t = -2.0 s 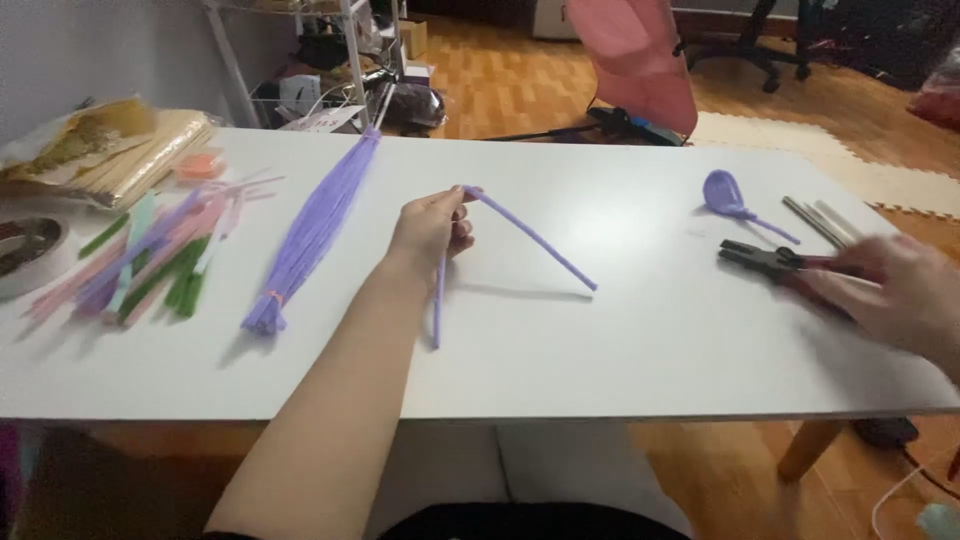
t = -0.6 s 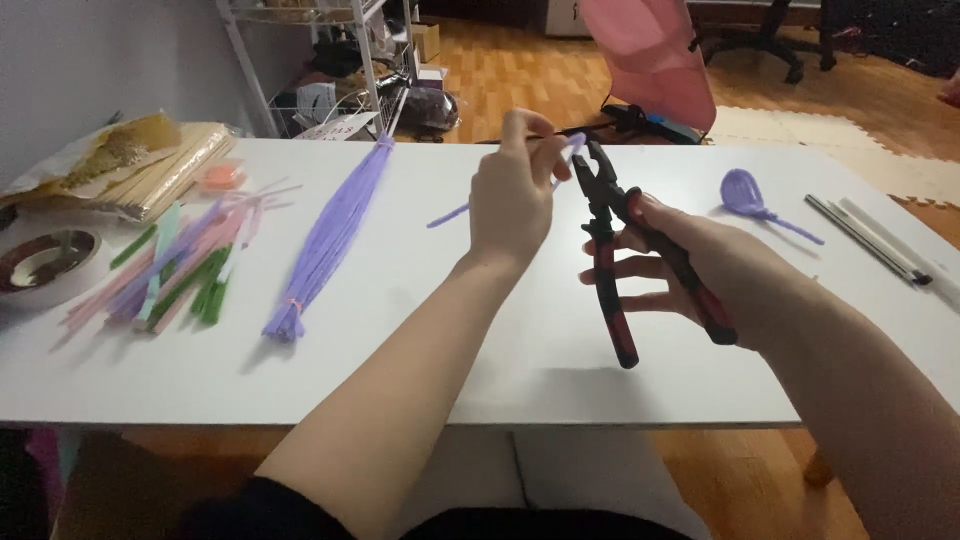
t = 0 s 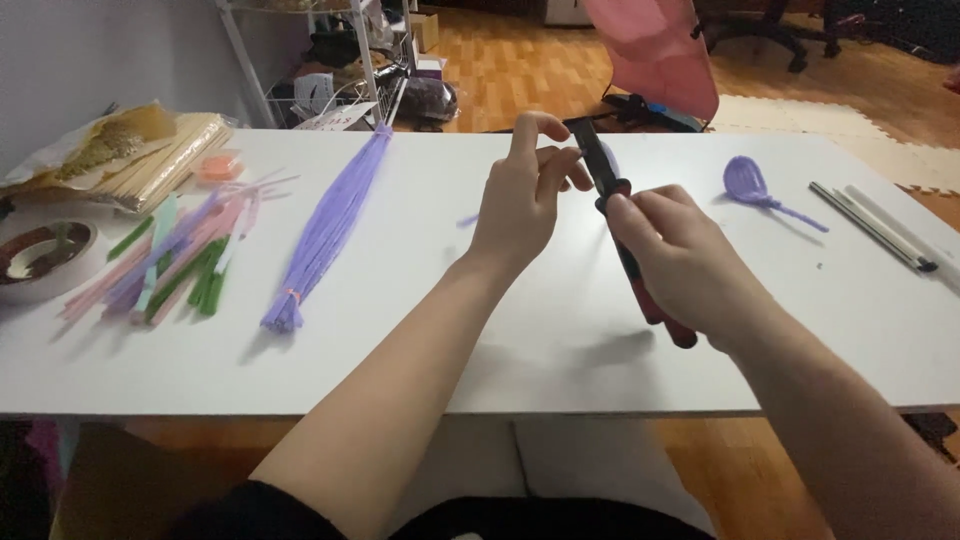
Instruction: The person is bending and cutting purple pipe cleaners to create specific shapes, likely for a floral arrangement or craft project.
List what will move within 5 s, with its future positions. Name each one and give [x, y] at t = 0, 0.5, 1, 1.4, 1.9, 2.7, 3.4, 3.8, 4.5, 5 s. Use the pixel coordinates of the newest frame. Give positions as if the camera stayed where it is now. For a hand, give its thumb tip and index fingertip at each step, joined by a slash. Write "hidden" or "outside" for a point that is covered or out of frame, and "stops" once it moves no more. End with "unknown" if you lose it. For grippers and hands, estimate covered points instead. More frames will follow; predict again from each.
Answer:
red and black pliers: [621, 210] [615, 195] [612, 203] [621, 191] [607, 189] [609, 197] [609, 198] [608, 201] [603, 193] [600, 193]
purple pipe cleaner: [582, 153] [598, 131] [591, 127] [597, 117] [598, 123] [596, 130] [596, 136] [595, 135] [588, 136] [568, 152]
left hand: [570, 150]/[561, 147] [570, 143]/[566, 167] [584, 132]/[579, 153] [586, 125]/[579, 144] [584, 138]/[586, 149] [578, 141]/[582, 149] [582, 143]/[583, 154] [580, 144]/[580, 154] [576, 145]/[569, 148] [574, 149]/[566, 156]
right hand: [617, 201]/[631, 271] [621, 220]/[640, 237] [607, 202]/[584, 193] [595, 212]/[626, 225] [588, 222]/[604, 232] [595, 234]/[618, 246] [596, 228]/[611, 241] [599, 227]/[623, 243] [599, 217]/[607, 201] [602, 210]/[612, 204]

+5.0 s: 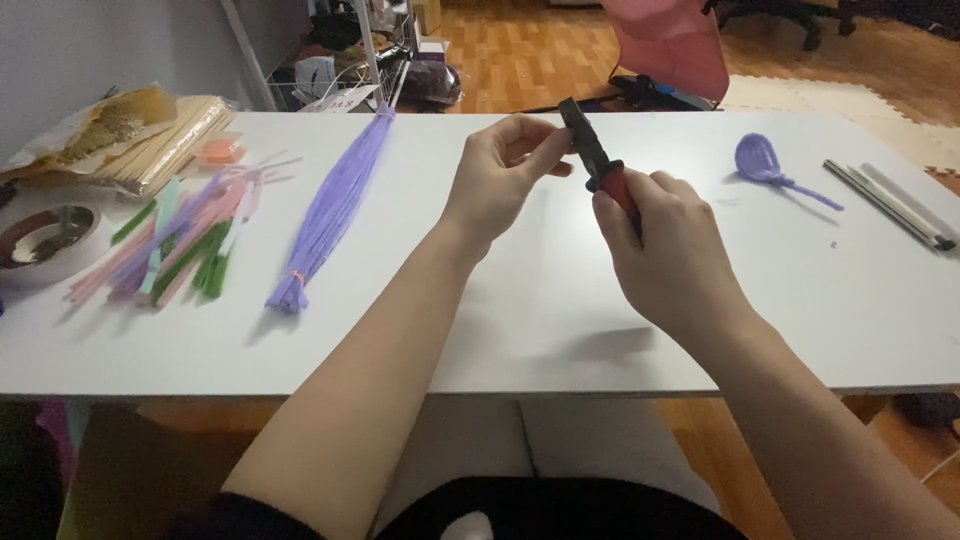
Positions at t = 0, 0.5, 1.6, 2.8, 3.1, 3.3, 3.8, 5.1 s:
red and black pliers: [606, 177] [611, 175] [601, 175] [599, 204] [593, 210] [596, 208] [604, 192] [583, 184]
purple pipe cleaner: [573, 135] [585, 118] [577, 119] [557, 171] [551, 180] [551, 180] [561, 160] [528, 163]
left hand: [580, 132]/[572, 140] [577, 130]/[573, 136] [566, 138]/[571, 126] [544, 183]/[543, 171] [534, 195]/[533, 189] [536, 193]/[536, 187] [521, 186]/[532, 154] [530, 168]/[529, 173]
right hand: [608, 195]/[618, 188] [619, 203]/[624, 183] [602, 202]/[606, 157] [605, 217]/[622, 208] [606, 217]/[616, 213] [611, 215]/[619, 213] [619, 209]/[623, 206] [600, 199]/[598, 173]

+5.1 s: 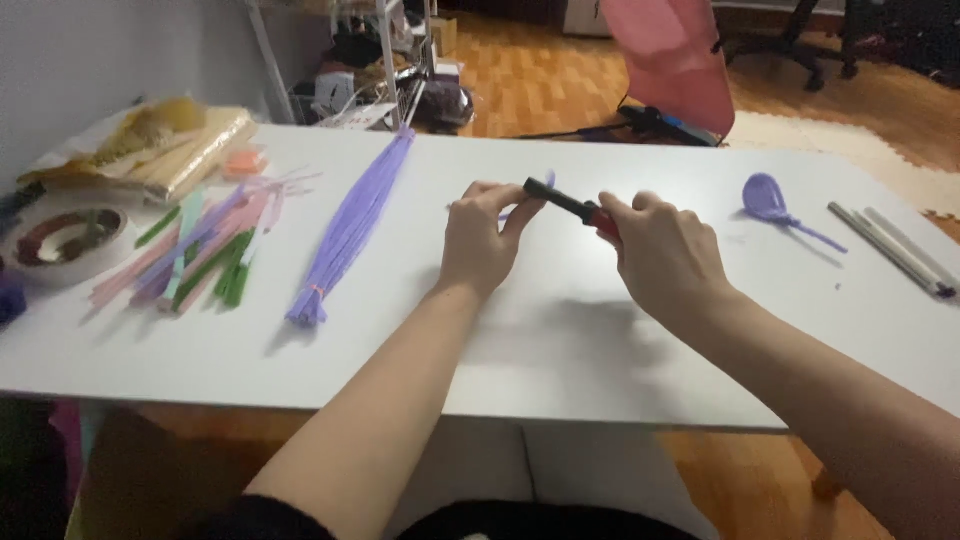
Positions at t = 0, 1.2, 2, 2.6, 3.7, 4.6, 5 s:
red and black pliers: [594, 216] [578, 192] [852, 286] [851, 299] stops
purple pipe cleaner: [540, 192] [526, 174] [548, 198] [570, 229] [569, 209] [633, 209] [634, 217]
short purple pipe cleaner piece: hidden hidden hidden hidden [476, 236] [501, 225] [501, 225]
left hand: [542, 196]/[540, 201] [521, 180]/[522, 189] [535, 207]/[549, 205] [550, 229]/[559, 228] [555, 214]/[559, 207] [568, 231]/[564, 225] [565, 238]/[563, 235]
right hand: [608, 229]/[607, 204] [600, 220]/[600, 220] [856, 307]/[857, 305] [589, 249]/[571, 215] [579, 214]/[579, 217] [578, 231]/[579, 229] [578, 245]/[576, 241]

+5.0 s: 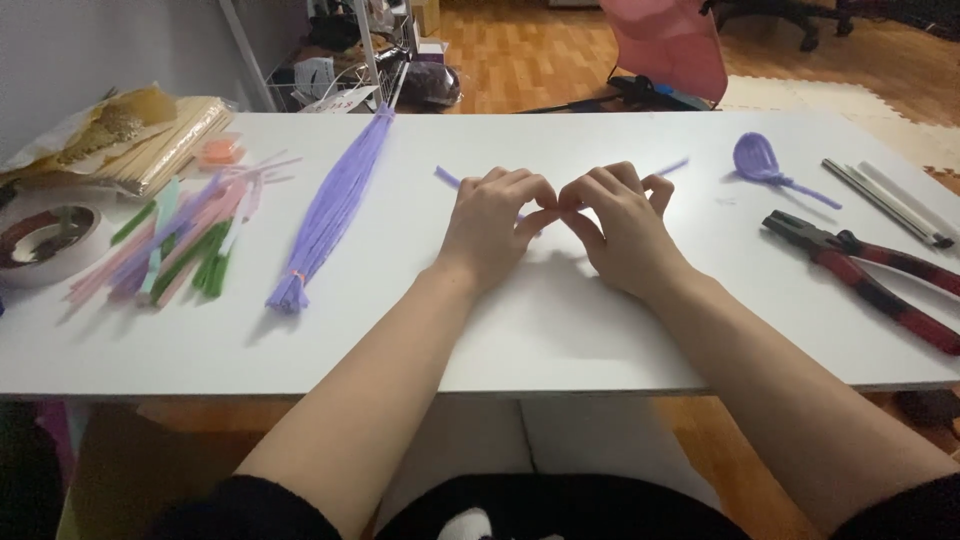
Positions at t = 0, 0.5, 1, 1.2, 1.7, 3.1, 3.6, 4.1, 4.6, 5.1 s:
purple pipe cleaner: [624, 186] [626, 205] [618, 209] [621, 197] [639, 191] [642, 202] [632, 207] [619, 195] [594, 171] [600, 163]
left hand: [553, 212]/[552, 209] [549, 202]/[551, 204] [549, 210]/[547, 210] [549, 215]/[545, 214] [552, 212]/[549, 217] [547, 204]/[545, 208] [551, 210]/[550, 201] [540, 198]/[538, 200] [512, 176]/[516, 182] [517, 181]/[522, 191]
right hand: [568, 218]/[565, 214] [566, 210]/[567, 215] [569, 210]/[564, 211] [570, 215]/[566, 212] [566, 214]/[568, 219] [573, 202]/[568, 209] [572, 204]/[572, 210] [580, 196]/[570, 196] [646, 176]/[654, 160] [667, 149]/[663, 145]

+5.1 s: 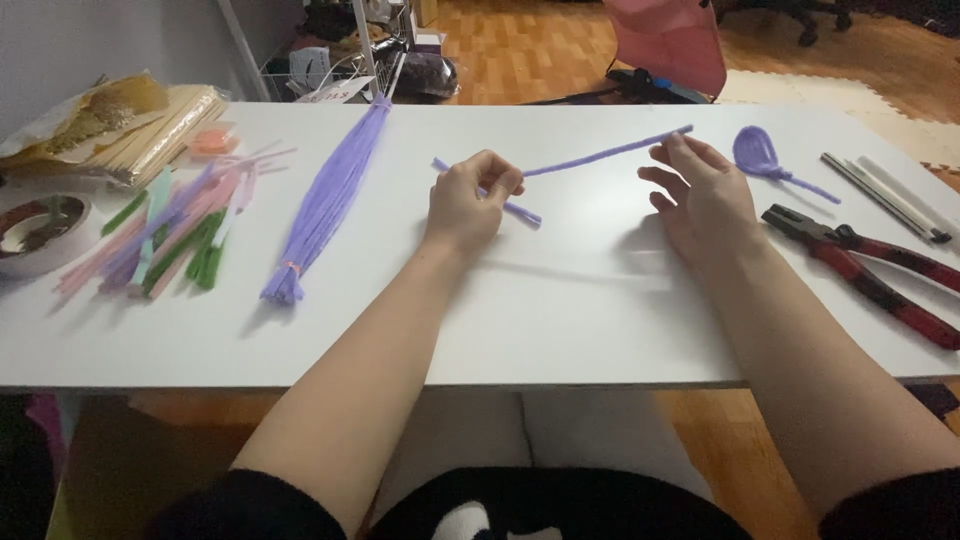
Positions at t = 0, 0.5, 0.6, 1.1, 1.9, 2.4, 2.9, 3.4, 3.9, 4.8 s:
purple pipe cleaner: [600, 154] [603, 159] [603, 157] [597, 168] [588, 167] [570, 157] [548, 146] [542, 172] [519, 232] [521, 193]
left hand: [516, 172]/[521, 182] [513, 172]/[517, 183] [511, 172]/[517, 183] [513, 176]/[515, 185] [504, 176]/[510, 186] [493, 153]/[497, 157] [477, 133]/[477, 135] [481, 136]/[486, 139] [531, 165]/[529, 170] [541, 181]/[543, 190]
right hand: [668, 140]/[664, 136] [673, 149]/[667, 141] [669, 163]/[668, 139] [667, 156]/[668, 144] [669, 153]/[667, 154] [653, 148]/[649, 151] [622, 146]/[618, 151] [613, 151]/[609, 157] [563, 178]/[560, 169] [549, 184]/[551, 175]

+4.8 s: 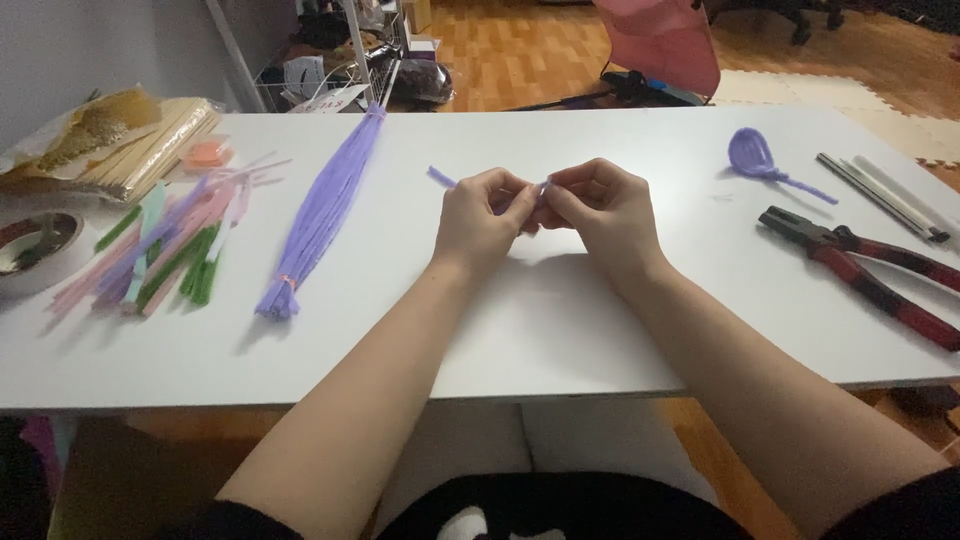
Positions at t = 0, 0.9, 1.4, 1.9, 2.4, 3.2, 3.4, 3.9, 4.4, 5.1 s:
purple pipe cleaner: [518, 201] [507, 192] [502, 194] [501, 192] [508, 199] [514, 219] [518, 214] [521, 210] [539, 194] [550, 186]
right hand: [545, 193]/[547, 182] [550, 193]/[542, 177] [551, 192]/[540, 177] [546, 193]/[540, 180] [548, 184]/[545, 187] [555, 191]/[551, 194] [558, 190]/[553, 193] [562, 190]/[555, 194] [573, 176]/[565, 180] [592, 172]/[581, 173]

